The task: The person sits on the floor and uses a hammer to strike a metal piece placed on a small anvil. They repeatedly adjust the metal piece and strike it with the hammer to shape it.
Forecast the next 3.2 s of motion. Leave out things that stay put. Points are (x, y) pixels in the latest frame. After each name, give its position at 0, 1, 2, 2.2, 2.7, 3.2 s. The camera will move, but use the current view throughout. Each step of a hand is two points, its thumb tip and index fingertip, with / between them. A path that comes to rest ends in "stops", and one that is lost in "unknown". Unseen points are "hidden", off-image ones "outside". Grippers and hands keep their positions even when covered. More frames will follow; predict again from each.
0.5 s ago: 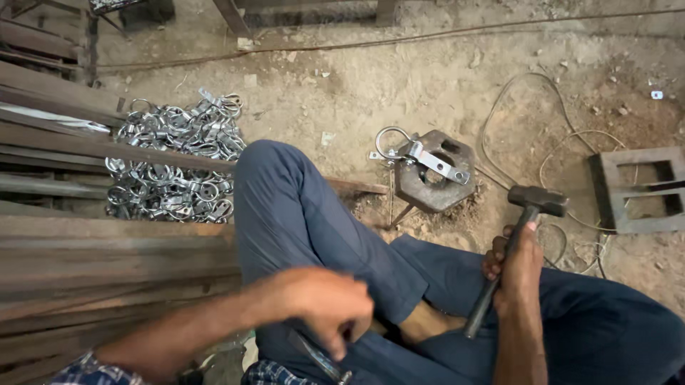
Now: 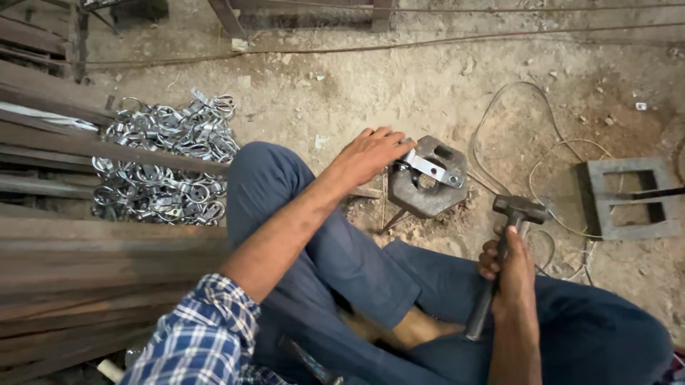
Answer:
dark metal hammer: (506, 244) (605, 173) (469, 210) (479, 236) (477, 234) (509, 198)
shiny metal strap with ring: (417, 163) (410, 167) (405, 167) (412, 166) (416, 175) (415, 176)
left hand: (380, 156)/(415, 142) (382, 150)/(382, 147) (384, 174)/(380, 144) (378, 176)/(384, 151) (389, 158)/(385, 162) (387, 156)/(381, 160)
right hand: (510, 228)/(495, 230) (518, 208)/(536, 192) (475, 204)/(457, 214) (491, 223)/(466, 234) (493, 226)/(465, 238) (477, 213)/(484, 215)

